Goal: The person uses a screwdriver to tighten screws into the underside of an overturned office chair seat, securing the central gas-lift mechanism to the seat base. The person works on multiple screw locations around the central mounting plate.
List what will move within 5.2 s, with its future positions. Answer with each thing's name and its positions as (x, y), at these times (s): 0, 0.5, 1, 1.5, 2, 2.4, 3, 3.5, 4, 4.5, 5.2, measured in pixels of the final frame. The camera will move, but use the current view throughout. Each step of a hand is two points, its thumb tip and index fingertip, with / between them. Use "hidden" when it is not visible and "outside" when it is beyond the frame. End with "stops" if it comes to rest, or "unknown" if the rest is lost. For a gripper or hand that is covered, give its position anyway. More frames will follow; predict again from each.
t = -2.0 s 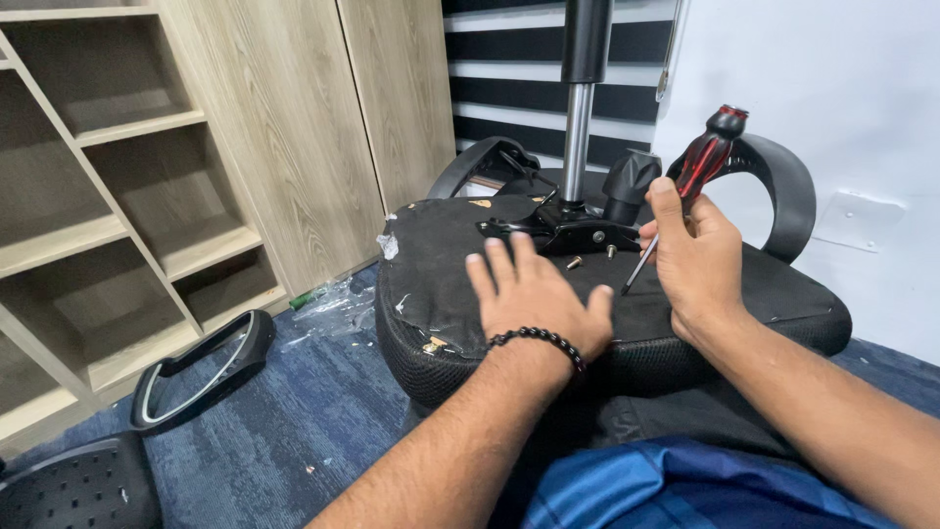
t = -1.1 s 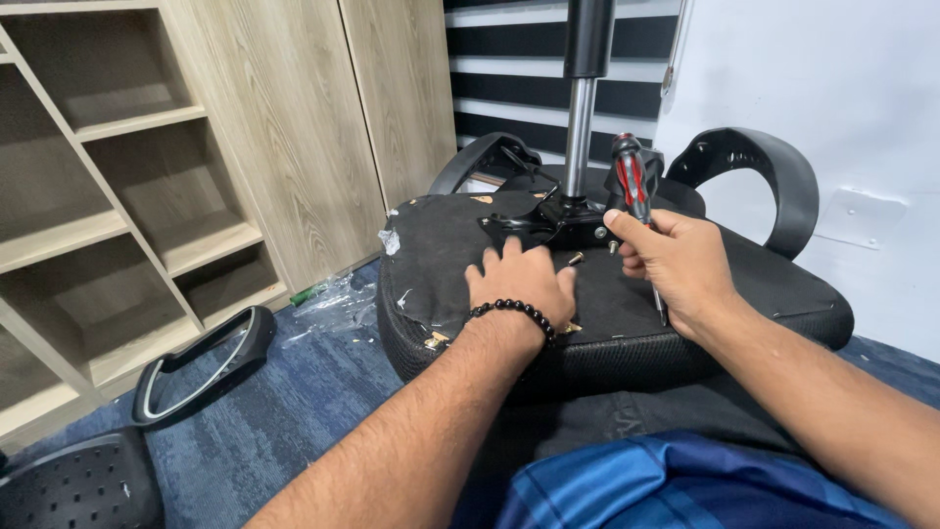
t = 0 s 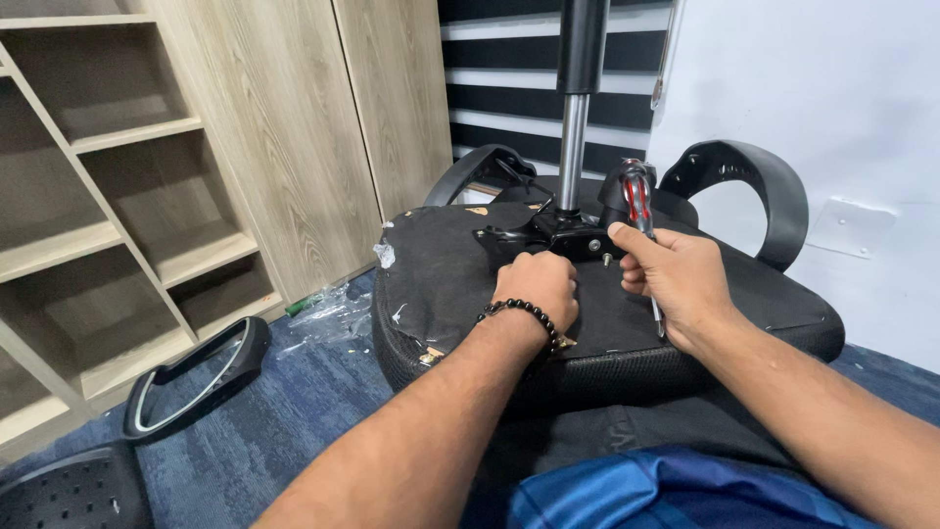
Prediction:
red and black screwdriver: (645, 237) (648, 239) (645, 230) (635, 214) (628, 217) (623, 217) (602, 213) (570, 217) (537, 226) (553, 222) (570, 218)
small metal screw: hidden hidden hidden (561, 303) (535, 283) (552, 289) stops
left hand: (569, 293)/(569, 283) (580, 288)/(565, 287) (590, 310)/(576, 309) (580, 317)/(547, 314) (574, 324)/(557, 332) (567, 340)/(554, 335) (564, 338)/(555, 329) (562, 334)/(547, 328) (564, 340)/(552, 336) (570, 336)/(548, 332) (573, 336)/(550, 336)
right hand: (616, 230)/(618, 255) (624, 224)/(619, 248) (642, 207)/(615, 240) (623, 211)/(602, 242) (617, 218)/(596, 247) (610, 219)/(589, 249) (592, 224)/(567, 255) (596, 135)/(551, 159) (556, 102)/(520, 187) (563, 98)/(532, 161) (627, 97)/(557, 143)

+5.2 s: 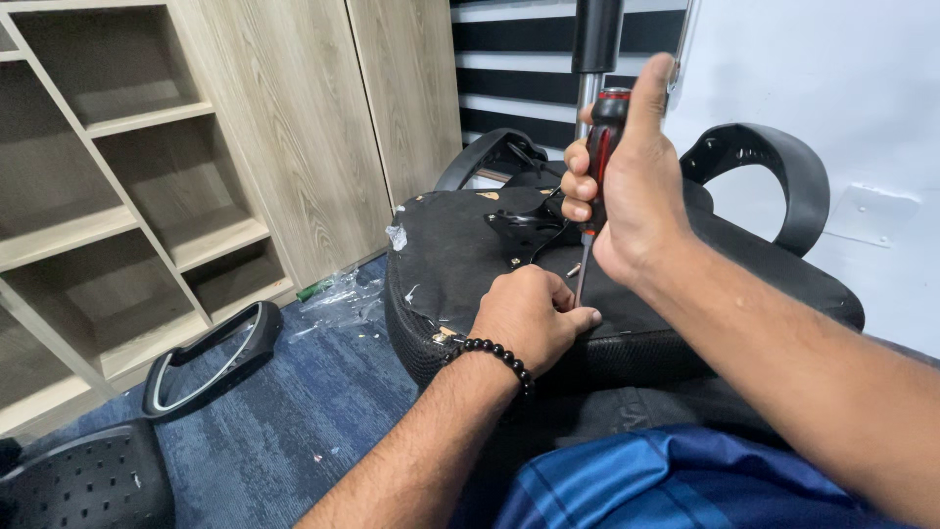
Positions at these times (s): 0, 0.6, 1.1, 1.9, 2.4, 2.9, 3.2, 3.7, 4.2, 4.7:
red and black screwdriver: (596, 197) (591, 200) (586, 199) (589, 199) (588, 200) (588, 200) (584, 198) (567, 200) (562, 202) (582, 199)
left hand: (595, 320)/(570, 321) (587, 320)/(569, 324) (591, 321)/(564, 329) (591, 322)/(566, 329) (592, 324)/(565, 328) (583, 320)/(567, 328) (592, 320)/(564, 331) (599, 318)/(560, 328) (585, 317)/(564, 313) (597, 310)/(559, 304)
right hand: (663, 65)/(583, 118) (651, 74)/(580, 148) (638, 73)/(574, 145) (617, 90)/(587, 142) (611, 92)/(587, 129) (615, 99)/(584, 135) (626, 102)/(557, 150) (601, 121)/(540, 179) (600, 131)/(552, 199) (631, 128)/(566, 192)

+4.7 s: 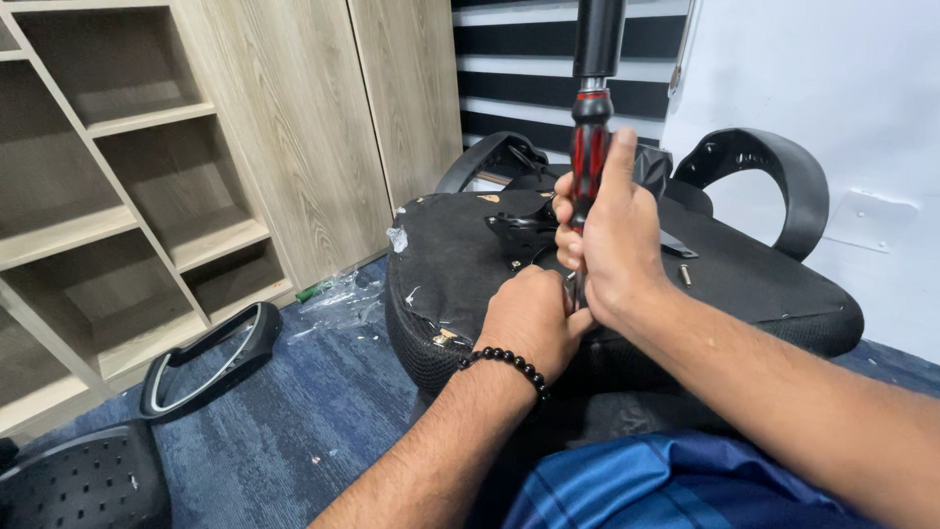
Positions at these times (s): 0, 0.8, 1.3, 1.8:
left hand: (597, 312)/(559, 306) (591, 318)/(559, 327) (585, 325)/(576, 321) (593, 317)/(563, 325)

